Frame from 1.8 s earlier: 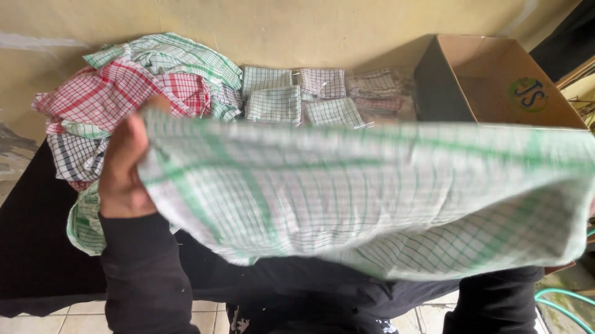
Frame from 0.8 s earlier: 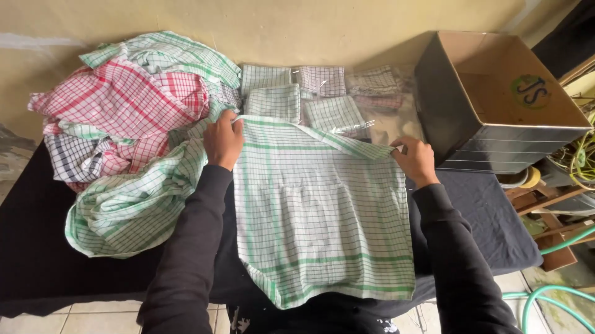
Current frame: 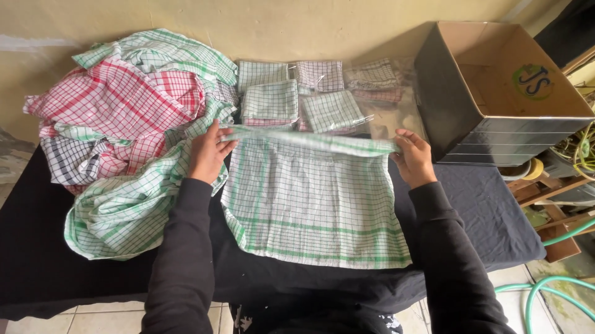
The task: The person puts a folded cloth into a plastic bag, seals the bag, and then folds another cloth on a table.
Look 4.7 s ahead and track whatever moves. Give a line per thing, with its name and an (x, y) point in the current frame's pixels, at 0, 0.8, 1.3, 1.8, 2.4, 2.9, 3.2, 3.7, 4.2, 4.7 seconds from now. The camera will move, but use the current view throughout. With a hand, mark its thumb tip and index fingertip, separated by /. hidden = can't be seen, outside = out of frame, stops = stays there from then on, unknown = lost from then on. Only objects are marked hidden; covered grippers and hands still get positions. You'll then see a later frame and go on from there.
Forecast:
green and white checked cloth: (314, 197) (315, 202) (316, 202) (316, 205) (323, 213) stops
left hand: (222, 121)/(230, 128) (237, 211)/(236, 213) (231, 209)/(216, 231) (219, 246)/(226, 239) (233, 167)/(222, 156) (245, 157)/(241, 146) (246, 160)/(246, 147) (249, 172)/(252, 154) (245, 182)/(241, 158) (254, 162)/(246, 152)
right hand: (397, 139)/(397, 134) (401, 220)/(405, 188) (410, 231)/(409, 212) (413, 236)/(423, 218) (398, 182)/(406, 167) (391, 175)/(392, 151) (398, 174)/(401, 150) (407, 170)/(410, 151) (402, 176)/(405, 160) (397, 164)/(396, 153)

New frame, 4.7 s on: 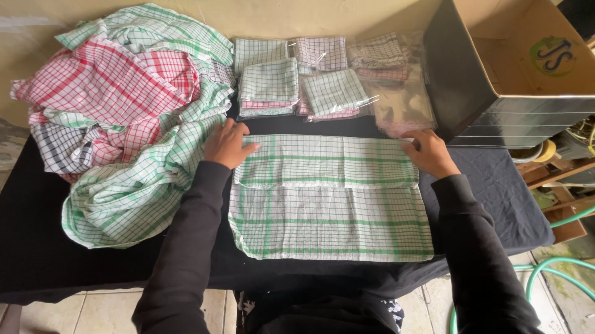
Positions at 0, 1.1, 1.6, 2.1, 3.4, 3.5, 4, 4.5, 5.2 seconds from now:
left hand: (255, 147)/(246, 137) (243, 161)/(226, 134) (239, 149)/(224, 139) (253, 137)/(253, 126) (239, 136)/(239, 126) (248, 146)/(251, 138) (248, 209)/(250, 182) (241, 230)/(238, 238) (239, 183)/(242, 176)
right hand: (404, 148)/(403, 136) (400, 134)/(404, 144) (403, 133)/(403, 131) (405, 137)/(402, 135) (410, 141)/(410, 134) (403, 154)/(407, 140) (410, 167)/(407, 158) (402, 182)/(395, 175) (403, 180)/(397, 178)

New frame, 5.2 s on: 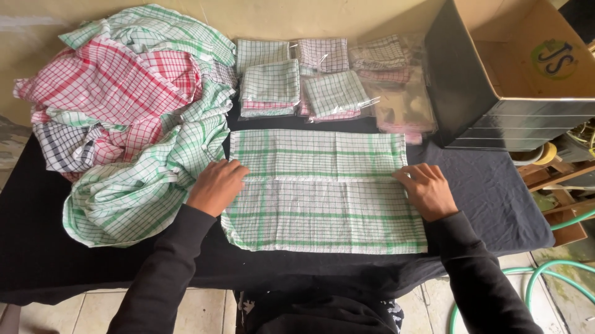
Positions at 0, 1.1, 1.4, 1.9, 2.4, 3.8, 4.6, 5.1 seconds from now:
green and white checked cloth: (322, 190) (320, 190) (318, 191) (321, 190) (319, 190) (317, 162) stops
left hand: (239, 183)/(241, 175) (249, 179)/(249, 172) (294, 157)/(294, 140) (257, 160)/(252, 139) (256, 236)/(256, 221) (241, 150)/(239, 147) (238, 143)/(238, 141) (240, 136)/(238, 135)
right hand: (403, 180)/(397, 178) (397, 176)/(392, 170) (339, 162)/(335, 144) (380, 161)/(389, 140) (396, 219)/(389, 203) (398, 164)/(399, 148) (403, 145)/(406, 144) (401, 138)/(404, 135)

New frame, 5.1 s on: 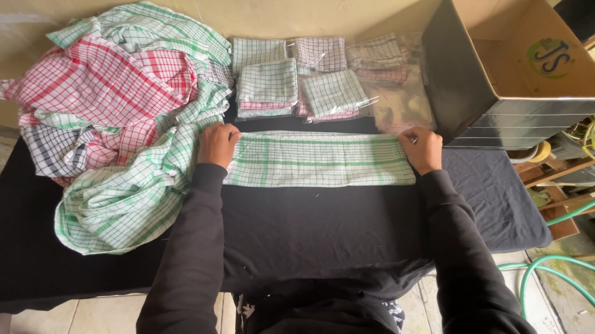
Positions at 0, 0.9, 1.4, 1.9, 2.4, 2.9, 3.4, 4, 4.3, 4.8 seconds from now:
green and white checked cloth: (318, 160) (317, 158) (318, 159) (315, 159) (316, 158) (316, 158) (318, 160) (318, 160) (325, 161) (344, 159)
left hand: (238, 137)/(236, 135) (235, 137)/(232, 139) (260, 138)/(264, 133) (267, 136)/(264, 135) (281, 136)/(289, 131) (275, 157)/(269, 134) (251, 147)/(247, 128) (244, 137)/(234, 130) (269, 127)/(260, 113) (327, 125)/(325, 110)
right hand: (400, 138)/(403, 135) (399, 138)/(401, 135) (379, 137)/(374, 130) (361, 140)/(363, 136) (344, 145)/(338, 133) (360, 158)/(363, 134) (380, 155)/(383, 137) (288, 165)/(281, 154) (287, 150)/(280, 142) (329, 127)/(323, 130)

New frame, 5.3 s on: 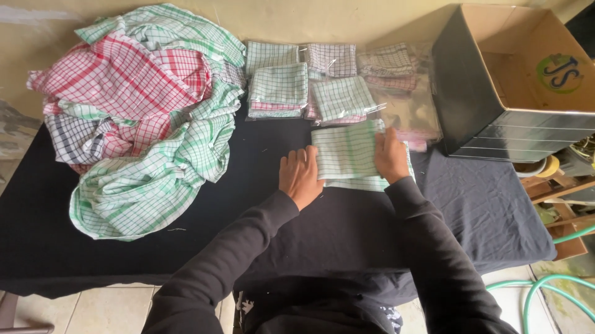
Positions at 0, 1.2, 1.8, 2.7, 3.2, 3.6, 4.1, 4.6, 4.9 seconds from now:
green and white checked cloth: (353, 156) (364, 165) (362, 168) (363, 166) (361, 168) (359, 167) (368, 166) (379, 168) (384, 164)
left hand: (319, 178)/(315, 156) (326, 188)/(326, 183) (348, 176)/(348, 154) (325, 140)/(324, 139) (355, 166)/(361, 150) (342, 155)/(337, 135) (337, 151)/(328, 128) (369, 138)/(365, 120) (392, 177)/(393, 138)
right hand: (376, 135)/(382, 138) (397, 163)/(408, 166) (375, 169)/(377, 146) (401, 144)/(399, 138) (365, 169)/(362, 146) (376, 165)/(380, 141) (351, 150)/(351, 132) (363, 142)/(361, 137) (391, 151)/(387, 147)

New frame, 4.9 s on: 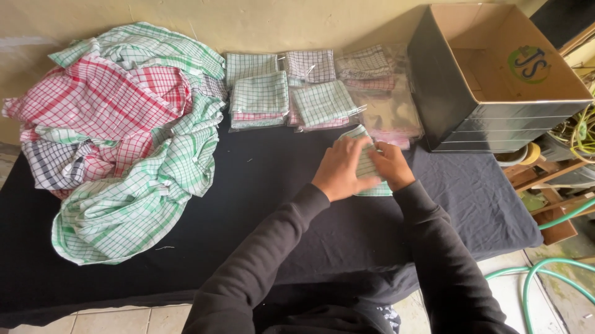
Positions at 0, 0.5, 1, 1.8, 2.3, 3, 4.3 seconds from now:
green and white checked cloth: (366, 165) (370, 168) (364, 173) (357, 173) (362, 181) (336, 174) (309, 168)
pack of clear plastic bags: (390, 110) (390, 110) (390, 110) (390, 110) (390, 110) (390, 114) (387, 122)
left hand: (373, 177)/(370, 139) (353, 189)/(356, 160) (342, 193)/(352, 174) (367, 221)/(367, 195) (354, 168)/(358, 154) (327, 154)/(317, 137) (308, 153)/(310, 145)
right hand: (373, 152)/(369, 148) (382, 166)/(392, 167) (377, 174)/(383, 178) (350, 177)/(337, 161) (379, 152)/(368, 138) (395, 144)/(385, 145) (412, 130)/(414, 106)

